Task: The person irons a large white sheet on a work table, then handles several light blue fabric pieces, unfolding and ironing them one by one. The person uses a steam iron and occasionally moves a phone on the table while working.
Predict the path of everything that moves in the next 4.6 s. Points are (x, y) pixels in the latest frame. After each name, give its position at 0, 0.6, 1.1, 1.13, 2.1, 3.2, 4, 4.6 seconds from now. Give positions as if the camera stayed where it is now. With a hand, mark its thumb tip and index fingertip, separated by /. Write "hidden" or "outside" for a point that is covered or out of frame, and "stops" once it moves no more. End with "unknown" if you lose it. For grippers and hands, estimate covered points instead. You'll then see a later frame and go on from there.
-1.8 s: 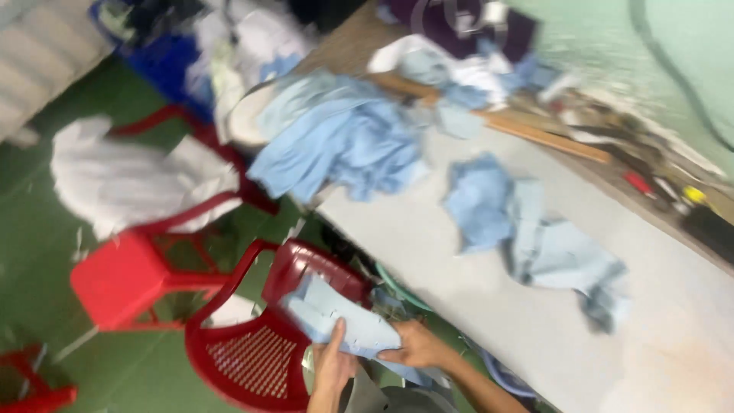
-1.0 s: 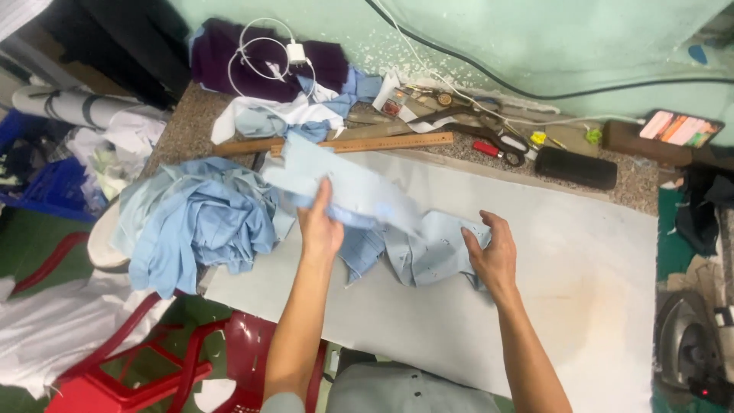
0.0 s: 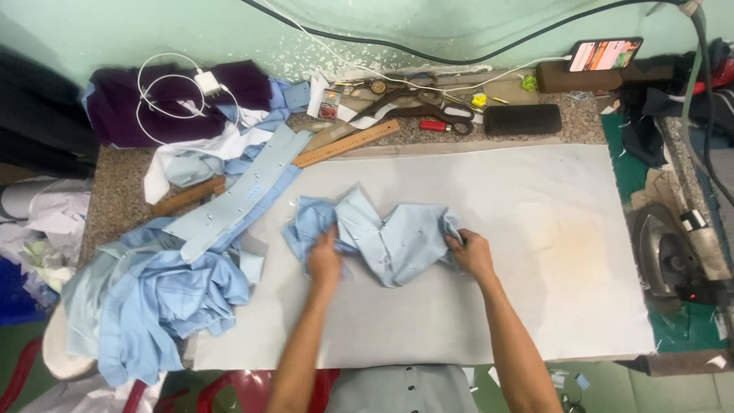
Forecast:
medium blue fabric piece: (312, 224) (254, 194) stops
crumpled pale blue fabric piece: (361, 227) (354, 221) (263, 218) stops
pale blue sleeve piece: (415, 241) (460, 271) (446, 293) (445, 292) (430, 239) (436, 278) (412, 216) (413, 269)
left hand: (335, 255)/(328, 227) (378, 251)/(355, 227) (283, 248)/(261, 235) (297, 251)/(277, 237) (337, 252)/(351, 239) (339, 302)/(345, 294) (311, 263)/(313, 255) (321, 323)/(330, 306)
right hand: (449, 240)/(458, 238) (506, 264)/(501, 269) (461, 293)/(463, 308) (458, 291)/(464, 302) (530, 253)/(529, 255) (551, 315)/(538, 310) (534, 250)/(514, 240) (515, 316)/(497, 307)

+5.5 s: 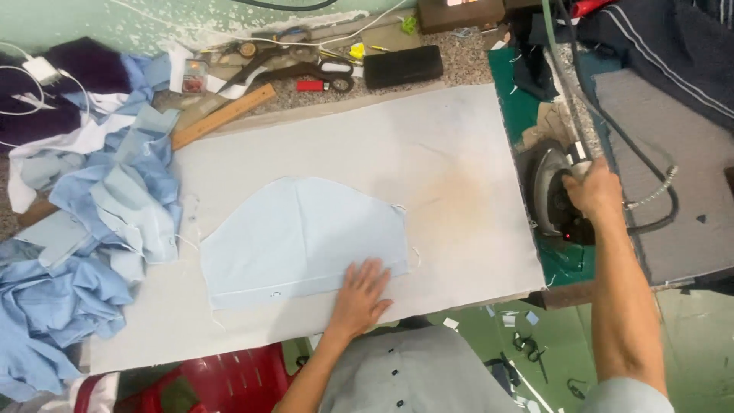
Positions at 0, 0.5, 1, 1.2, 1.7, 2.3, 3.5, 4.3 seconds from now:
steam iron: (562, 193) (438, 224) (433, 202) (436, 229) (443, 251) (454, 248) (454, 229) (449, 235)
black rectangular block: (403, 67) (403, 67) (403, 67) (403, 67) (403, 67) (411, 61) (323, 284) (293, 290)
left hand: (392, 296)/(391, 267) (323, 259)/(301, 237) (320, 260)/(300, 237) (322, 260)/(303, 235) (377, 169)/(368, 140) (398, 83)/(394, 48) (316, 306)/(310, 277) (285, 312)/(273, 281)
right hand: (566, 178)/(591, 165) (439, 212)/(449, 204) (428, 170)/(448, 177) (434, 199)/(454, 208) (434, 231)/(458, 234) (448, 237)/(457, 240) (447, 241)/(472, 214) (445, 217)/(453, 214)

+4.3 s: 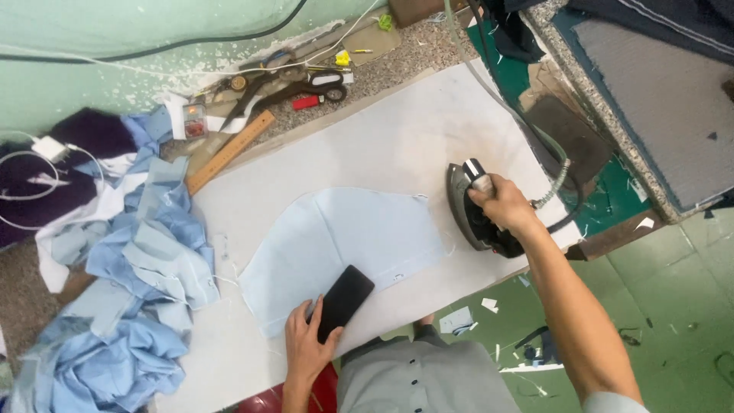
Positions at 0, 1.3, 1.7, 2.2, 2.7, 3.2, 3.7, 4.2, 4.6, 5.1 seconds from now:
steam iron: (479, 209) (430, 237) (433, 222) (433, 228) stops
left hand: (339, 323)/(321, 296) (430, 190)/(427, 185) (397, 187)/(394, 169) (345, 222)/(334, 195) stops
right hand: (472, 193)/(477, 189) (424, 220)/(446, 226) (429, 202)/(448, 213) stops

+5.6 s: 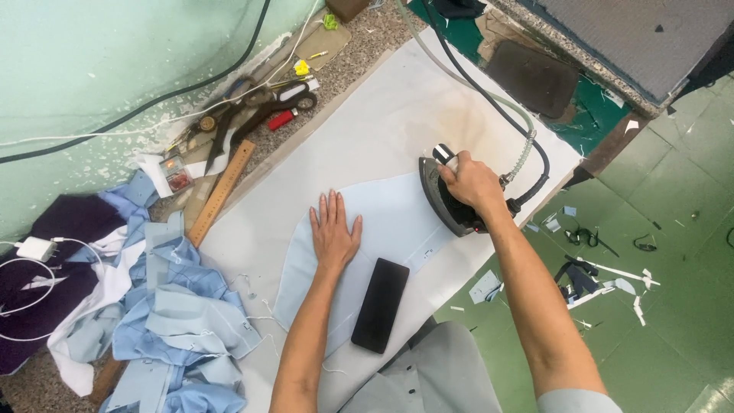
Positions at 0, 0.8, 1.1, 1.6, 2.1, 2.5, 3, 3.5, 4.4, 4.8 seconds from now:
steam iron: (453, 194) (454, 194) (454, 194) (457, 192) (478, 156) (508, 141) (517, 151) (439, 193) (343, 345) (311, 361)
black rectangular block: (380, 305) (380, 305) (380, 305) (380, 305) (382, 294) (387, 242) (450, 177) stops
left hand: (360, 217)/(340, 196) (361, 217)/(341, 196) (361, 217)/(341, 196) (362, 216)/(341, 195) (409, 306)/(376, 283) (415, 245)/(388, 232) (469, 185)/(443, 175) (325, 358)/(296, 374) (294, 397)/(265, 404) (293, 399)/(266, 405)
right hand: (440, 169)/(459, 165) (440, 171)/(459, 167) (441, 172)/(460, 168) (442, 174)/(461, 169) (459, 145)/(477, 138) (493, 134)/(502, 118) (503, 139)/(505, 124) (438, 208)/(423, 174) (329, 374)/(333, 342) (289, 397)/(297, 364)

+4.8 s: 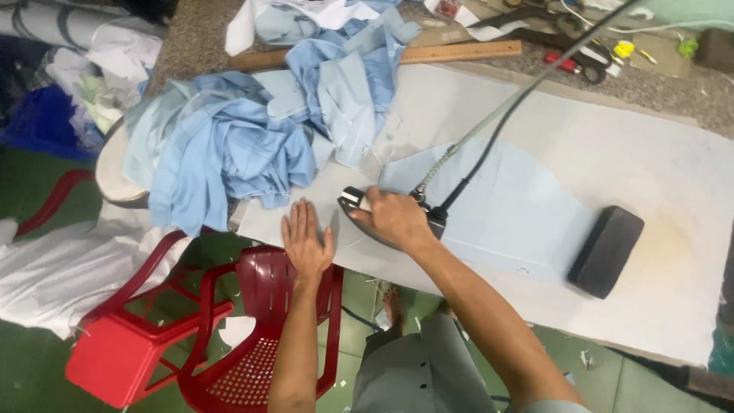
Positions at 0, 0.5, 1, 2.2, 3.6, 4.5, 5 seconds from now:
steam iron: (388, 218) (472, 240) (559, 254) (532, 262) (417, 227) (549, 174) (532, 154)
black rectangular block: (606, 251) (606, 251) (606, 251) (606, 251) (606, 251) (613, 232) (464, 211)
left hand: (329, 223)/(311, 203) (375, 210)/(363, 189) (461, 216)/(442, 188) (353, 219)/(331, 211) (343, 231)/(321, 215) (640, 263)/(635, 245) (474, 233)/(483, 202)
right hand: (353, 217)/(375, 207) (436, 237)/(455, 228) (535, 245)/(549, 241) (516, 267)/(515, 244) (385, 222)/(404, 216) (525, 164)/(540, 161) (510, 139)/(526, 139)

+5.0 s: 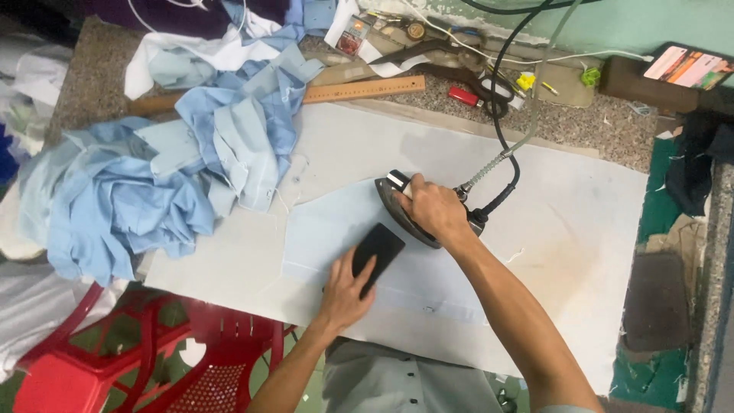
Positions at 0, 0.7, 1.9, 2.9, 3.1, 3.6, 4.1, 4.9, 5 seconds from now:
steam iron: (422, 209) (416, 199) (454, 251) (442, 246) (399, 239) (325, 208) (351, 209) (327, 212) (318, 211)
black rectangular block: (370, 259) (347, 201) (346, 204) (345, 265) (323, 274) (312, 285) stops
left hand: (374, 286)/(379, 257) (360, 217)/(352, 188) (361, 218)/(353, 190) (360, 279)/(349, 251) (339, 285)/(325, 262) (288, 237)/(284, 220) (264, 211)/(259, 203) (271, 214)/(273, 195) (262, 216)/(264, 196)
right hand: (399, 195)/(418, 193) (406, 168)/(426, 178) (443, 226)/(461, 230) (419, 237)/(438, 228) (377, 238)/(393, 223) (296, 207)/(319, 193) (331, 203)/(354, 193) (310, 222)/(329, 202) (300, 220)/(320, 201)

